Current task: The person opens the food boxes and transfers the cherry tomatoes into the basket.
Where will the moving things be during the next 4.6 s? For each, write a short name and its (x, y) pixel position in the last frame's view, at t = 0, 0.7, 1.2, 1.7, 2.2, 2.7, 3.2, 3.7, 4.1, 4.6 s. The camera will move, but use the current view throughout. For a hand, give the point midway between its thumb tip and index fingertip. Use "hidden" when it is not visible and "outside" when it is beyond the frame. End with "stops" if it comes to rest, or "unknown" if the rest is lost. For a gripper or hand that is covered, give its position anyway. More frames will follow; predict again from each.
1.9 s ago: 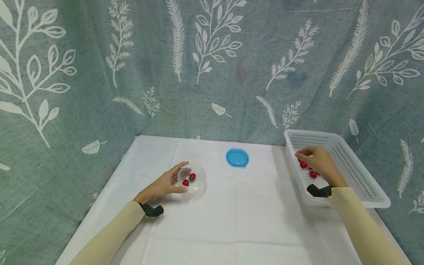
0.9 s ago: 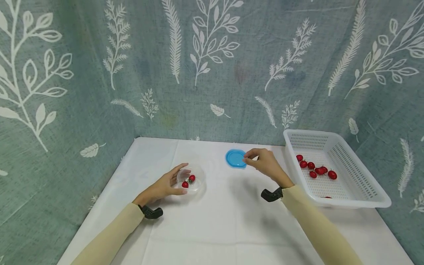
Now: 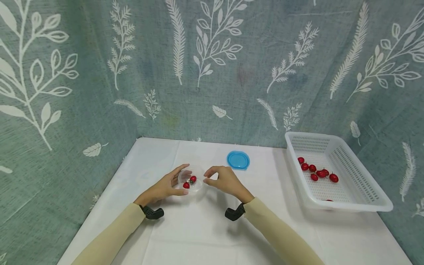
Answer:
right hand: (197, 179) (183, 186) (177, 185) (177, 185) (183, 185) (182, 184) (186, 187) (185, 188) (183, 189) (183, 191)

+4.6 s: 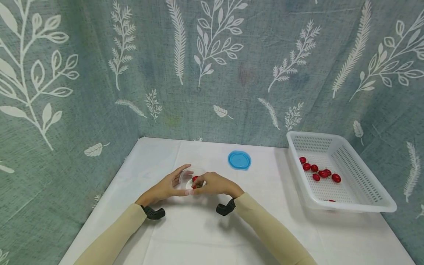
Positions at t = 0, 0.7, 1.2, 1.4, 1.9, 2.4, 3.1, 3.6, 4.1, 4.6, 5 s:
red cherry tomato: (194, 187) (197, 186) (198, 185) (197, 185) (202, 176) (217, 166) (246, 154) (264, 150) (288, 147) (302, 150) (311, 154)
right hand: (184, 191) (187, 187) (189, 186) (188, 186) (194, 178) (207, 168) (235, 156) (253, 152) (277, 148) (292, 150) (301, 155)

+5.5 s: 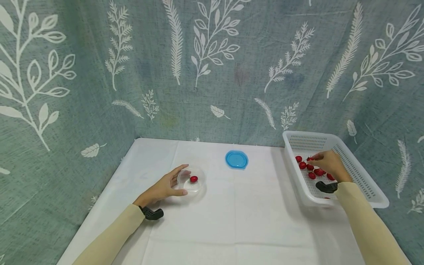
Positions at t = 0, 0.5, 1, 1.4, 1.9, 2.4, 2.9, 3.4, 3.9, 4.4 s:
red cherry tomato: (310, 160) (308, 164) (304, 176) stops
right hand: (301, 162) (299, 166) (299, 163) (289, 156) (267, 152) (239, 156) (210, 167) (188, 181) (183, 184) (184, 182)

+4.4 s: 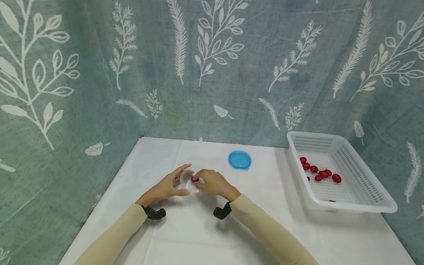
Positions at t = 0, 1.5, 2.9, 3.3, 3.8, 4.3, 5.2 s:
red cherry tomato: (195, 179) (187, 185) (212, 169) (225, 159) (246, 151) (265, 149) (303, 154)
right hand: (186, 181) (180, 186) (202, 170) (216, 162) (235, 154) (254, 151) (291, 154)

